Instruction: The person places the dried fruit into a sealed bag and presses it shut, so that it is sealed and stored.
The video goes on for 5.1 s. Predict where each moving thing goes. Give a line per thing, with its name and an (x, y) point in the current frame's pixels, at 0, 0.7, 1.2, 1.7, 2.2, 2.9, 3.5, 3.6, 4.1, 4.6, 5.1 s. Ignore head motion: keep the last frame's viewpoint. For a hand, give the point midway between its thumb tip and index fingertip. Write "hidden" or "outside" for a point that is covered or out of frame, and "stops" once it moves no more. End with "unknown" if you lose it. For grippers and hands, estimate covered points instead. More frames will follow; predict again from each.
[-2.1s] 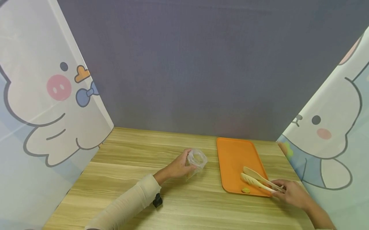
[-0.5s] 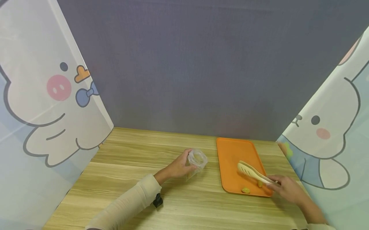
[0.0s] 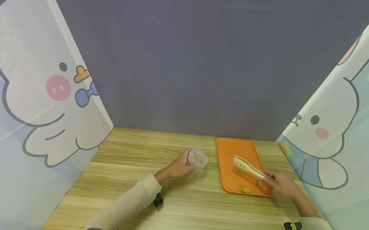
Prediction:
cream plastic tongs: (251, 169) (242, 163) (236, 159) (231, 157) (224, 156) (216, 155) (216, 154) (218, 154) (224, 156) (233, 161) (243, 166)
right hand: (264, 179) (254, 173) (248, 170) (241, 167) (235, 165) (226, 165) (226, 165) (227, 164) (234, 167) (243, 172) (253, 177)

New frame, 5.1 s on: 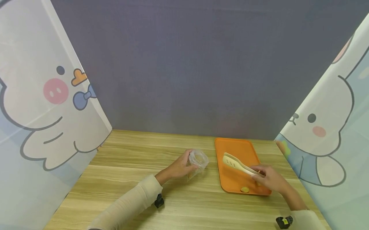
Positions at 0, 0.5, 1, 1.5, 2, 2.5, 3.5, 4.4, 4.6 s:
cream plastic tongs: (241, 165) (247, 173) (250, 179) (252, 184) (253, 186) (252, 185) (248, 174) (241, 162) (238, 160)
right hand: (252, 176) (259, 184) (263, 190) (267, 194) (268, 197) (267, 196) (261, 185) (252, 173) (249, 171)

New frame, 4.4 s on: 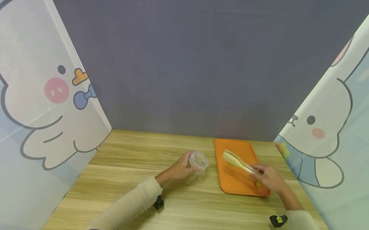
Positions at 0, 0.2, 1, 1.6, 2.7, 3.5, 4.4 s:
cream plastic tongs: (240, 163) (237, 161) (223, 156) (218, 155) (221, 157) (234, 161) (250, 167)
right hand: (251, 174) (249, 172) (234, 166) (227, 165) (230, 167) (244, 172) (261, 179)

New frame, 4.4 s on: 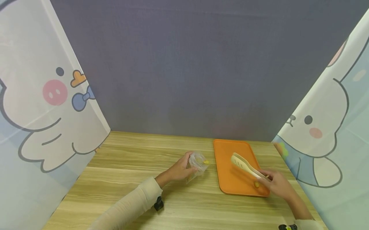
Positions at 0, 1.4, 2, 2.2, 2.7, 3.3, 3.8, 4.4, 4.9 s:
cream plastic tongs: (248, 167) (266, 181) (266, 184) (266, 184) (265, 184) (265, 183) (265, 184) (261, 185) (258, 181)
right hand: (260, 179) (279, 194) (280, 198) (281, 198) (280, 199) (279, 198) (279, 199) (275, 198) (272, 193)

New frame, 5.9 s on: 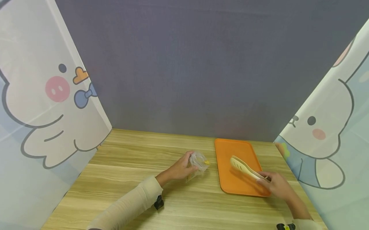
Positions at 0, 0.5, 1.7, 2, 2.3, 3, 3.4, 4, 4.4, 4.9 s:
cream plastic tongs: (248, 170) (245, 164) (225, 157) (222, 156) (218, 155) (211, 156) (218, 154) (234, 156) (246, 158) (260, 160)
right hand: (259, 181) (253, 175) (233, 167) (229, 166) (225, 165) (220, 165) (227, 164) (243, 166) (255, 168) (269, 170)

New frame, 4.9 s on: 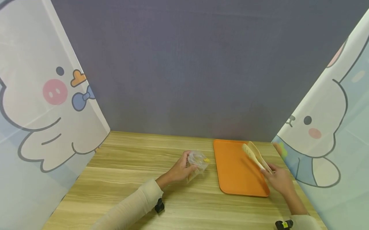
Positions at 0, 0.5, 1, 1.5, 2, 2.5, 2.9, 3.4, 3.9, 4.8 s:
cream plastic tongs: (258, 159) (268, 162) (271, 165) (273, 169) (273, 169) (273, 170) (278, 179) stops
right hand: (267, 170) (275, 173) (279, 177) (281, 182) (281, 183) (281, 186) (280, 174) (260, 161) (233, 158) (202, 167)

